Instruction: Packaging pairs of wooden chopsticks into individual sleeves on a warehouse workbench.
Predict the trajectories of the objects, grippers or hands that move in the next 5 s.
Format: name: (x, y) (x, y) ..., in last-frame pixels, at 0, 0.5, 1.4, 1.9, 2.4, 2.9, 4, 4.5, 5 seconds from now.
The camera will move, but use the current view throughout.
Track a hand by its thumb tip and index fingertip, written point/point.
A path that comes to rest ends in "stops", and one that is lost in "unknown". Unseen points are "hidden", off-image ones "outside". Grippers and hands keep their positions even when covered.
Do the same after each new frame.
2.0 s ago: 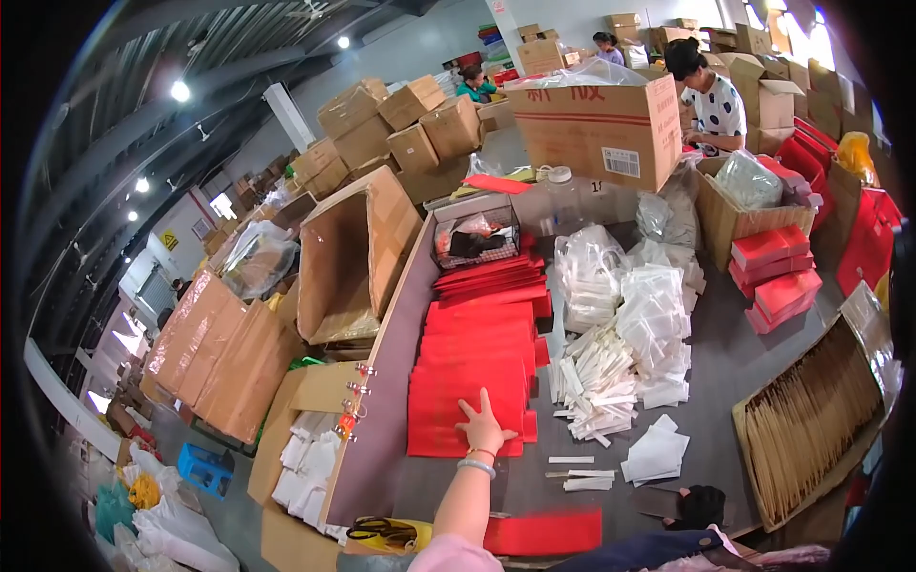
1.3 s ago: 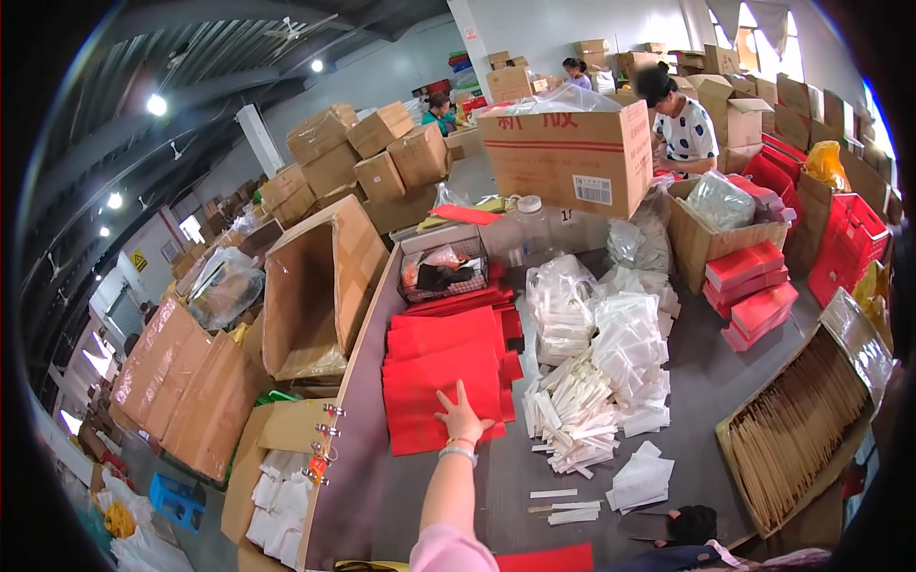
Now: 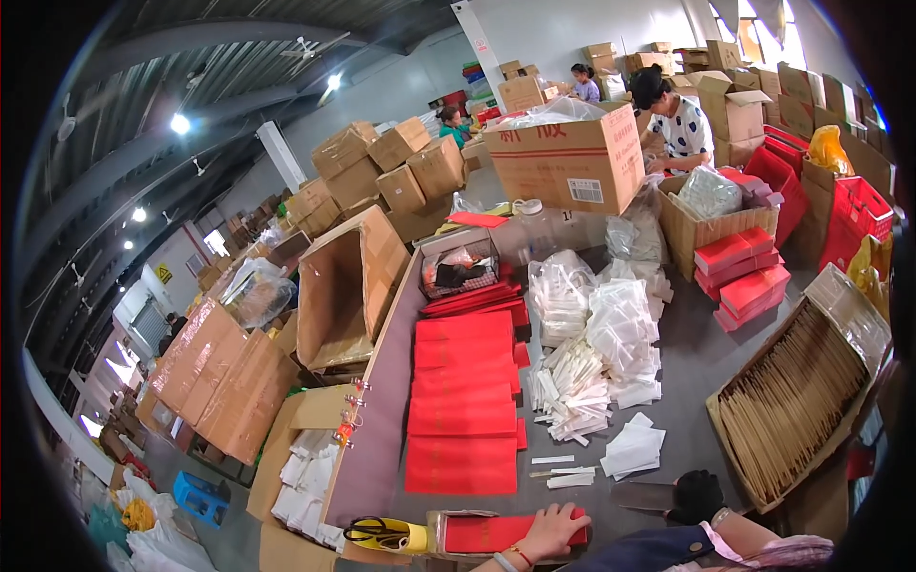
long metal scoop: (658, 496) (658, 507) (651, 524) (610, 531) stops
pair of wooden chopsticks: hidden hidden hidden hidden hidden hidden (691, 470) (640, 501) (619, 524)
flat white packet: hidden hidden hidden hidden hidden (625, 460) (629, 465) (620, 526) (606, 534)
left hand: (564, 546)/(587, 519) (567, 552)/(587, 528) (583, 536)/(551, 512) (566, 492)/(563, 484) (565, 491)/(562, 488) (567, 497)/(565, 492) (612, 476)/(612, 461) (605, 536)/(606, 518) (595, 550)/(596, 516)
right hand: (666, 518)/(677, 491) (663, 525)/(674, 499) (657, 537)/(661, 505) (670, 498)/(675, 470) (786, 447)/(793, 438) (785, 447)/(790, 442) (697, 487)/(697, 484) (687, 505)/(683, 495) (655, 522)/(655, 513)

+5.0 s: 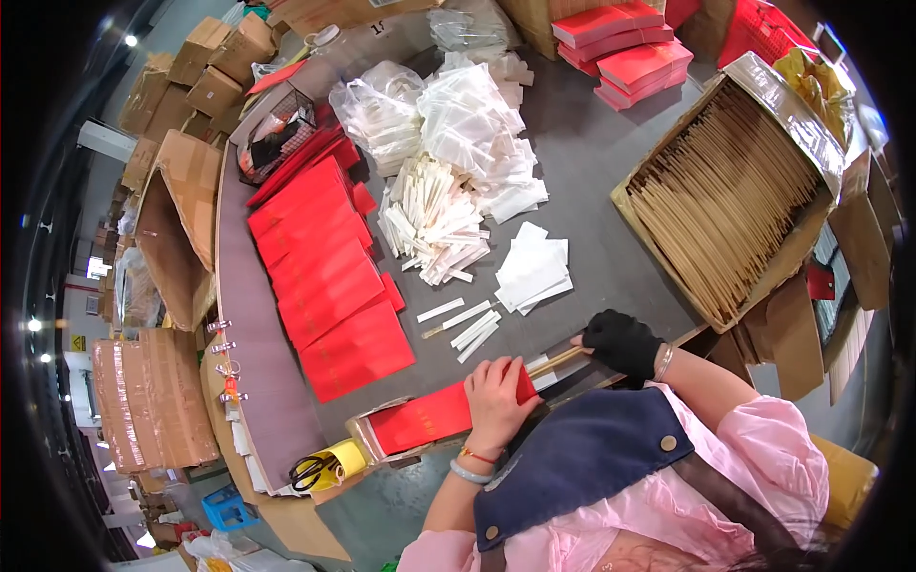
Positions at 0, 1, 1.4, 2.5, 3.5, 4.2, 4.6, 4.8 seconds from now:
long metal scoop: (547, 369) (591, 341) (577, 362) (546, 366) (546, 366) (572, 344) (587, 333) (594, 336)
red paper sleeve: (451, 409) (359, 372) stops
red paper sleeve: hidden (439, 413) (441, 414) (438, 413) (442, 413) (449, 408) (414, 384) (338, 343)
flat white packet: hidden hidden (533, 281) (533, 281) (548, 362) hidden hidden hidden
left hand: (533, 402)/(516, 363) (504, 384)/(465, 360) (516, 385)/(466, 358) (518, 299)/(505, 278) (530, 388)/(518, 360) (539, 391)/(530, 349) (484, 377)/(490, 363) (460, 369)/(443, 345)
right hand: (591, 353)/(586, 341) (587, 367)/(587, 325) (564, 389)/(565, 349) (722, 251)/(724, 242) (615, 330)/(608, 321) (542, 382)/(536, 363) (585, 363)/(577, 324) (590, 360)/(588, 316)

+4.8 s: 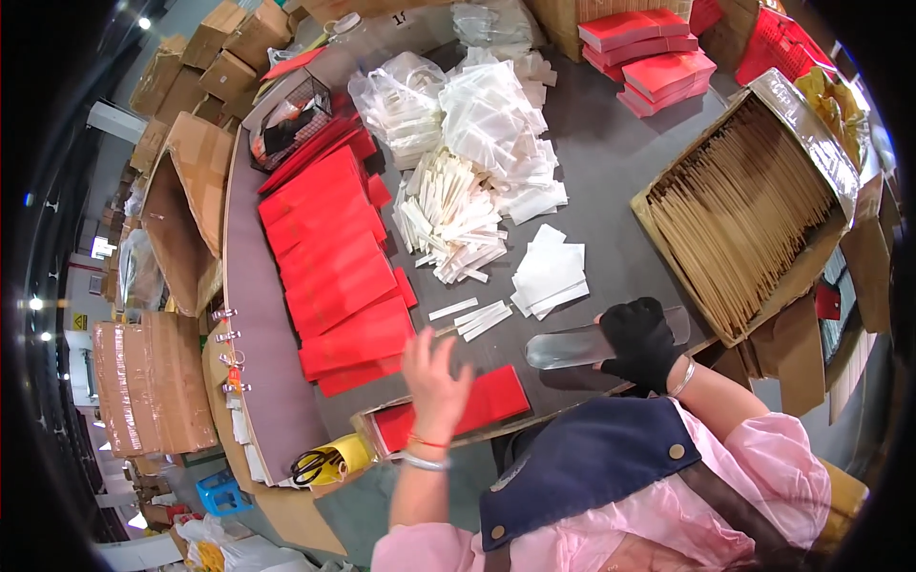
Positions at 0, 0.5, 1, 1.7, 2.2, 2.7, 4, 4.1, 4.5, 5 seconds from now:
long metal scoop: (607, 342) (588, 365) (557, 372) (557, 372) (557, 372) (557, 372) (606, 325) (613, 323) (608, 348) (557, 373)
red paper sleeve: (459, 406) (447, 411) (448, 411) (448, 411) (448, 411) (453, 411) (419, 381) (388, 362) (355, 358) (355, 358)
pair of wooden chopsticks: hidden hidden hidden hidden (753, 221) (593, 308) hidden hidden hidden hidden
flat white packet: hidden hidden (548, 281) (552, 280) (555, 286) (563, 366) hidden hidden hidden hidden
left hand: (471, 367)/(456, 342) (523, 386)/(474, 356) (478, 334)/(474, 332) (531, 300)/(520, 281) (539, 304)/(531, 288) (545, 386)/(543, 364) (486, 382)/(490, 364) (463, 373)/(466, 354) (524, 382)/(475, 357) (497, 345)/(480, 331)
right hand: (602, 365)/(604, 322) (575, 394)/(574, 356) (664, 289)/(671, 258) (734, 263)/(739, 255) (760, 256)/(767, 241) (632, 322)/(627, 314) (601, 352)/(600, 311) (604, 352)/(606, 310) (596, 378)/(592, 333) (579, 356)/(573, 315)

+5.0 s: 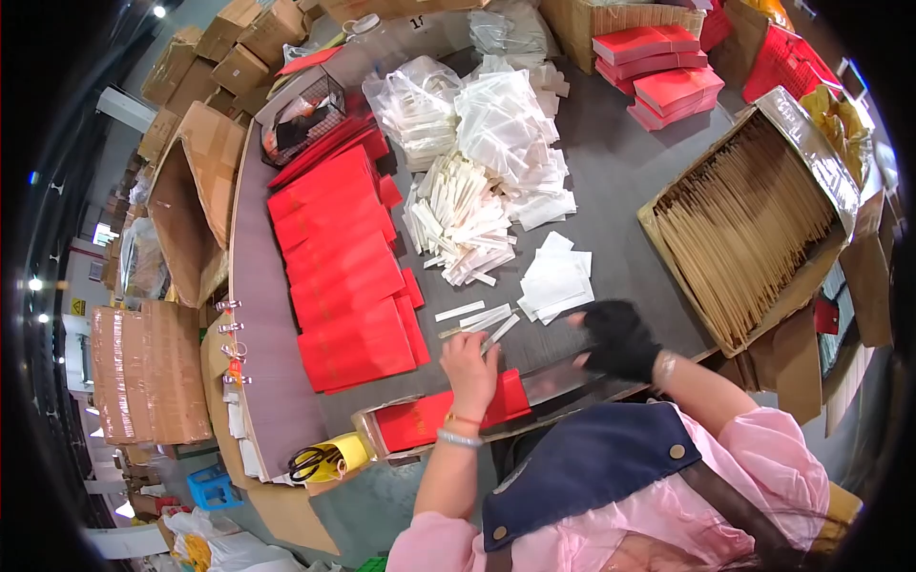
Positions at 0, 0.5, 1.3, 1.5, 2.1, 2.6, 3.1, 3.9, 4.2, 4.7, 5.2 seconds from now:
long metal scoop: (558, 379) (564, 374) (564, 374) (564, 374) (564, 374) (586, 356) (605, 354) (558, 375) stops
red paper sleeve: (449, 409) (449, 409) (456, 412) (457, 413) (462, 408) (469, 405) (355, 345) stops
pair of wooden chopsticks: hidden hidden (656, 274) (566, 365) (561, 366) hidden hidden hidden hidden hidden hidden
flat white packet: (557, 287) (554, 286) (569, 370) (565, 373) (553, 371) hidden hidden hidden hidden hidden hidden
left hand: (499, 351)/(484, 336) (532, 300)/(525, 287) (551, 384)/(545, 364) (541, 395)/(532, 367) (540, 403)/(529, 365) (541, 390)/(553, 373) (527, 390)/(484, 363) (524, 385)/(483, 354) (475, 332)/(469, 326) (544, 311)/(536, 291) (543, 314)/(535, 304)
right hand: (581, 363)/(576, 322) (735, 277)/(740, 263) (703, 296)/(697, 280) (623, 357)/(613, 342) (599, 354)/(603, 349) (589, 383)/(582, 344) (601, 377)/(601, 335) (550, 405)/(543, 363) (655, 300)/(662, 272) (734, 283)/(738, 272) (740, 271)/(740, 263)

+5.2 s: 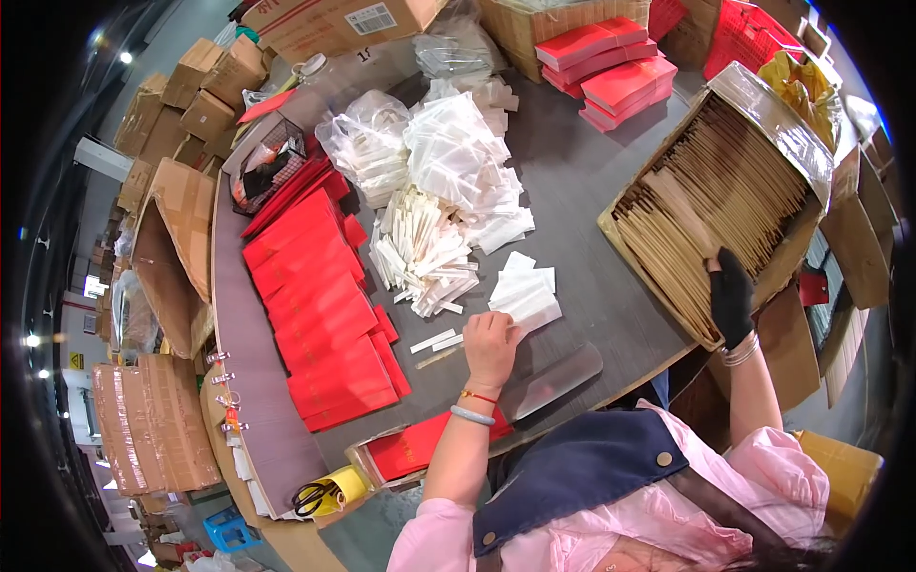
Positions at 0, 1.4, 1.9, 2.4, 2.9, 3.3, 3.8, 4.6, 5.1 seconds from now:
long metal scoop: (541, 389) (577, 351) (585, 365) (540, 393) (542, 388) (542, 388) (542, 388) (560, 369) (584, 359)
red paper sleeve: (438, 440) (412, 408) (351, 399) stops
red paper sleeve: hidden (432, 434) (432, 434) (432, 434) (432, 434) (432, 434) (440, 431) (451, 433) (336, 368)
pair of wooden chopsticks: (687, 222) hidden hidden hidden hidden hidden (549, 380) hidden hidden
flat white packet: hidden hidden hidden hidden (528, 303) (527, 312) (543, 389) hidden hidden
thin white wrapped toothpick: (451, 342) (451, 342) (451, 342) (451, 342) (484, 327) hidden hidden hidden hidden
left hand: (518, 331)/(509, 322) (475, 400)/(480, 390) (512, 407)/(466, 386) (476, 367)/(456, 350) (484, 336)/(476, 332) (520, 329)/(508, 320) (519, 418)/(503, 385) (524, 415)/(534, 390) (511, 408)/(461, 387)
right hand: (714, 263)/(714, 254) (578, 385)/(571, 344) (582, 392)/(574, 349) (554, 383)/(542, 342) (716, 270)/(721, 260) (710, 270)/(715, 262) (610, 360)/(597, 350) (560, 389)/(553, 354) (582, 384)/(578, 341)

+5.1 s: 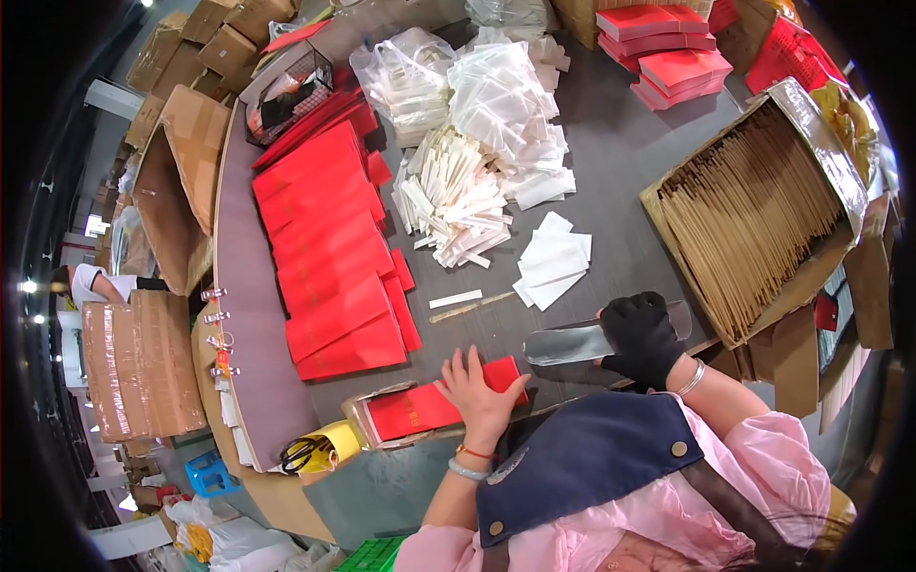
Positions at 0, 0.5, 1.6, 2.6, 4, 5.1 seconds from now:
long metal scoop: (607, 337) (559, 359) (568, 359) stops
red paper sleeve: (444, 399) (450, 391) (478, 405) (478, 405) (450, 406) (455, 413)
pair of wooden chopsticks: hidden hidden hidden hidden (572, 355) (596, 328)
flat white packet: hidden (563, 262) (563, 262) (554, 261) (560, 359) (555, 360)
left hand: (523, 378)/(472, 350) (520, 368)/(475, 336) (521, 282)/(519, 281) (532, 279)/(526, 258) (518, 401)/(506, 361) (539, 389)/(534, 358)
right hand: (601, 362)/(604, 317) (548, 388)/(540, 344) (716, 221)/(737, 203) (750, 266)/(753, 256) (625, 342)/(617, 331) (647, 298)/(646, 298)

